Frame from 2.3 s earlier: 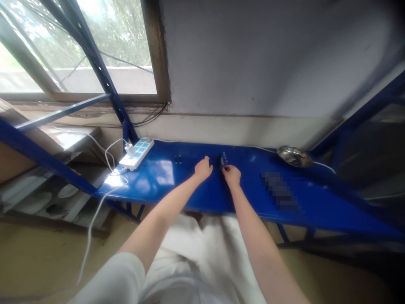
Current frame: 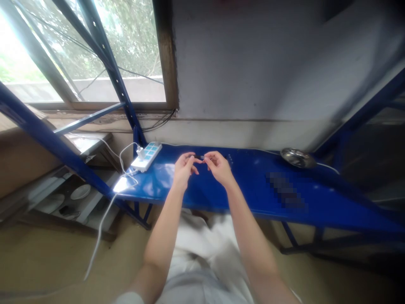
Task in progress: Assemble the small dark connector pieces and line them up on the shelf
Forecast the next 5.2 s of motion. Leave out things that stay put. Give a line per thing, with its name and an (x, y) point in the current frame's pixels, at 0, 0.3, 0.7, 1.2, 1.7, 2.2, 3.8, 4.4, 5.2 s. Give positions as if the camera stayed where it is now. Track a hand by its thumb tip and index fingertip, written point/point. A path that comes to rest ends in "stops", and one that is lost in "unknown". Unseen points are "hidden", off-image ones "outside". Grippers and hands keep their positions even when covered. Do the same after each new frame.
small dark connector housing: (184, 160) (184, 160) (184, 160) (184, 160) (184, 160) (184, 160) (204, 151) (197, 154) (204, 154)
small dark connector housing: (194, 156) (195, 156) (194, 156) (219, 165) (225, 169) (225, 169) hidden hidden hidden
thin silvery connector insert: (184, 164) (184, 164) (184, 164) (184, 164) (184, 164) (184, 164) hidden (208, 152) (229, 153)
thin silvery connector insert: (202, 157) (203, 157) (205, 158) (234, 166) (233, 169) (232, 169) hidden hidden hidden
left hand: (195, 156)/(195, 154) (197, 156)/(196, 155) (195, 155)/(194, 154) (223, 167)/(221, 166) (227, 171)/(225, 171) (226, 171)/(224, 172) (203, 152)/(205, 149) (197, 148)/(199, 153) (210, 152)/(207, 152)
right hand: (205, 159)/(205, 158) (206, 159)/(204, 158) (211, 160)/(209, 160) (232, 168)/(234, 169) (231, 172)/(232, 171) (231, 172)/(231, 172) unknown

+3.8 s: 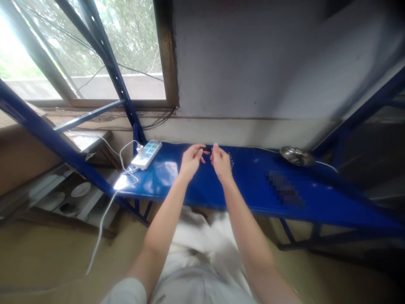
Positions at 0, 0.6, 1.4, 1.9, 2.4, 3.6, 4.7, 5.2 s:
small dark connector housing: (204, 149) (197, 152) (205, 151) (223, 169) (224, 172) (208, 154) (206, 160) (197, 162)
thin silvery connector insert: hidden (208, 150) (229, 151) (233, 170) (232, 172) (215, 158) (208, 162) (200, 164)
left hand: (203, 150)/(205, 147) (198, 145)/(199, 151) (210, 150)/(207, 150) (227, 171)/(226, 171) (226, 174)/(223, 174) (208, 154)/(208, 153) (206, 160)/(204, 159) (200, 163)/(199, 164)

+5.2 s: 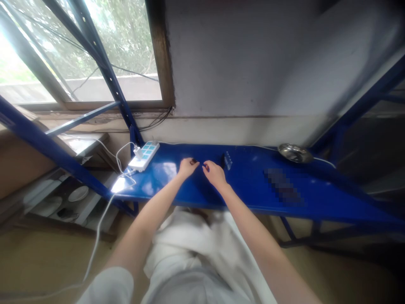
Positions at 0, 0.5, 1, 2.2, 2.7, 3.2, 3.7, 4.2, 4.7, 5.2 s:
small dark connector housing: (195, 162) (185, 160) stops
small dark connector housing: hidden hidden hidden hidden (211, 161) (203, 158) (206, 160) (188, 157) stops
thin silvery connector insert: (197, 164) hidden hidden (184, 163) stops
thin silvery connector insert: hidden hidden hidden (230, 168) (226, 168) (212, 162) (210, 162) (189, 162) stops
left hand: (198, 163)/(197, 165) (185, 163)/(185, 163) (185, 164)/(182, 162) (218, 168)/(221, 167) (213, 163)/(212, 161) (205, 159)/(205, 157) (206, 160)/(207, 159) (189, 157)/(189, 156) stops
right hand: (205, 167)/(204, 166) (207, 167)/(204, 168) (215, 164)/(212, 164) (229, 168)/(231, 168) (226, 168)/(225, 170) (213, 165)/(212, 168) (210, 164)/(209, 164) (213, 170)/(210, 168) stops

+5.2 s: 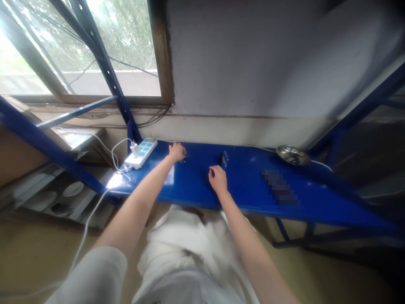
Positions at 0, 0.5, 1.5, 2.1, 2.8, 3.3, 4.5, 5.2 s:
small dark connector housing: hidden hidden hidden (200, 154) (199, 157) (200, 155) (189, 156) (189, 156)
thin silvery connector insert: hidden hidden (229, 166) (222, 163) (208, 160) (205, 157) (189, 161) (188, 160)
left hand: (185, 157)/(185, 155) (194, 151)/(196, 148) (217, 164)/(218, 164) (204, 155)/(203, 154) (202, 158)/(202, 157) (199, 155)/(200, 155) (187, 155)/(188, 155) (188, 157)/(189, 155)
right hand: (211, 171)/(208, 169) (212, 171)/(209, 168) (227, 167)/(229, 166) (219, 163)/(219, 165) (210, 161)/(209, 164) (209, 164)/(208, 162) (216, 169)/(213, 166) (217, 169)/(214, 166)

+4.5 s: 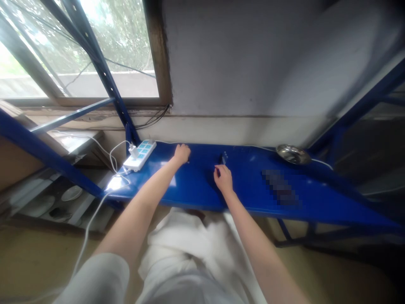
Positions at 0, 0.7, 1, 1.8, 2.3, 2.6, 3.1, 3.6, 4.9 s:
small dark connector housing: hidden hidden hidden (218, 161) (200, 164) (198, 166) (198, 166) (197, 164) (193, 155)
thin silvery connector insert: hidden hidden hidden hidden (225, 163) (225, 163) (223, 164) (210, 161) (194, 159)
left hand: (187, 157)/(187, 156) (187, 158)/(188, 156) (200, 157)/(202, 151) (216, 163)/(218, 161) (202, 165)/(201, 166) (198, 164)/(198, 167) (198, 164)/(197, 166) (198, 165)/(197, 164) (192, 153)/(194, 154)
right hand: (216, 170)/(213, 167) (217, 170)/(214, 167) (219, 170)/(216, 167) (224, 169)/(222, 165) (217, 167)/(221, 164) (217, 166)/(221, 162) (219, 166)/(220, 165) (217, 161)/(216, 162) (224, 165)/(222, 161)

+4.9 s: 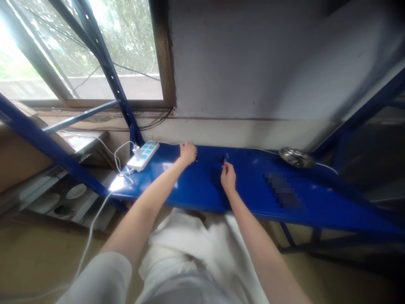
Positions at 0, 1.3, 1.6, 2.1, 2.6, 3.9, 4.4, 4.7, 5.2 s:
small dark connector housing: hidden hidden hidden (222, 160) (208, 167) (204, 163) (211, 159) (206, 156) (198, 159)
thin silvery connector insert: (226, 160) (226, 160) (226, 160) (226, 160) (226, 160) (215, 159) (216, 160) (206, 161) (198, 163)
left hand: (195, 154)/(197, 155) (201, 155)/(203, 150) (216, 164)/(224, 153) (220, 163)/(223, 159) (209, 167)/(208, 166) (205, 162)/(204, 161) (215, 160)/(214, 159) (206, 156)/(207, 157) (197, 158)/(198, 159)
right hand: (226, 167)/(224, 163) (225, 170)/(223, 166) (228, 170)/(226, 166) (230, 170)/(228, 166) (222, 169)/(223, 163) (220, 157)/(219, 159) (225, 157)/(224, 154) (232, 163)/(232, 159) (228, 169)/(226, 164)

